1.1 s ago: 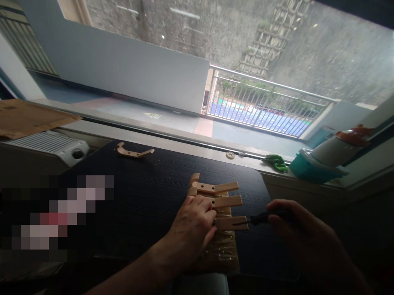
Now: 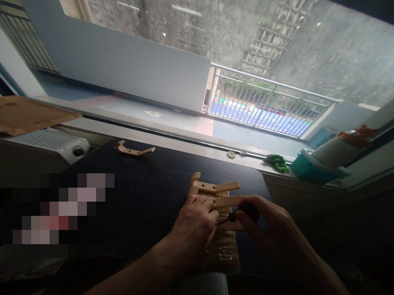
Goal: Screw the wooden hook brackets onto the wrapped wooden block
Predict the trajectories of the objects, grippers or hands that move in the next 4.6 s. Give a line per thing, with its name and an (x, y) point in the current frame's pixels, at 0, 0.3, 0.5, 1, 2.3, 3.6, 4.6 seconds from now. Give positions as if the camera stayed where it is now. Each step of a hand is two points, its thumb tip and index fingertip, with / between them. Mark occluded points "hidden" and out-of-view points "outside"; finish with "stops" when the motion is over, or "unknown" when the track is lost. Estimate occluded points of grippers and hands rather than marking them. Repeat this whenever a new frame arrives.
black-handled screwdriver: (239, 216) (237, 214) (236, 214) (244, 216) (240, 216) (235, 215) (233, 209)
right hand: (240, 214)/(238, 210) (238, 215)/(235, 211) (235, 215)/(234, 212) (244, 214)/(243, 211) (241, 217)/(240, 215) (237, 218)/(234, 214) (234, 210)/(230, 207)

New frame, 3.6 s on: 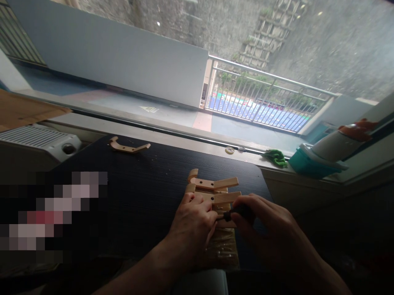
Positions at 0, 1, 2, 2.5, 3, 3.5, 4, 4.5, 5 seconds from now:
black-handled screwdriver: (235, 214) (232, 208) (236, 205) (234, 204) (233, 204) (233, 205) (233, 208) (233, 207) (225, 208)
left hand: (217, 220)/(216, 226) (210, 219)/(212, 222) (196, 229)/(213, 210) (183, 223)/(199, 209) (182, 223)/(199, 206) (187, 223)/(203, 201) (219, 220)/(217, 220) (220, 219)/(217, 222) (220, 220)/(219, 224)
right hand: (236, 217)/(233, 213) (232, 209)/(229, 206) (237, 206)/(234, 203) (236, 207)/(232, 205) (235, 206)/(233, 205) (236, 206)/(232, 205) (233, 210)/(227, 205) (237, 211)/(232, 214) (229, 207)/(227, 212)

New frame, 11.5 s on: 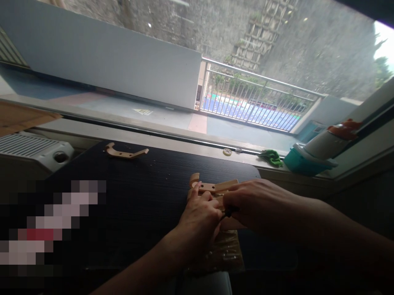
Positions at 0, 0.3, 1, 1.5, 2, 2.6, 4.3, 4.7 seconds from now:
right hand: (234, 213)/(233, 223) (225, 209)/(230, 216) (232, 214)/(230, 217) (232, 215)/(237, 220) (230, 207)/(237, 215) (230, 213)/(237, 220) unknown

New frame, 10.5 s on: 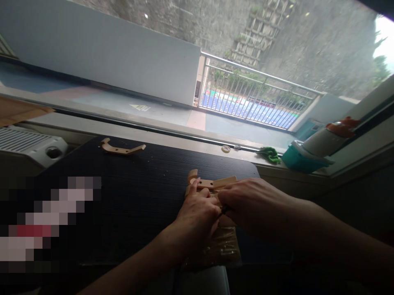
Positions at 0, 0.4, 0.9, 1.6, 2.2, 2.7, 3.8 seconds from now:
black-handled screwdriver: (224, 209) (230, 210) (231, 209) (231, 206) (231, 205) (225, 209) (223, 206)
right hand: (227, 213)/(223, 219) (230, 215)/(229, 219) (231, 212)/(235, 219) (232, 209)/(234, 215) (228, 208)/(228, 205) (225, 205)/(228, 204) (229, 206)/(231, 214)

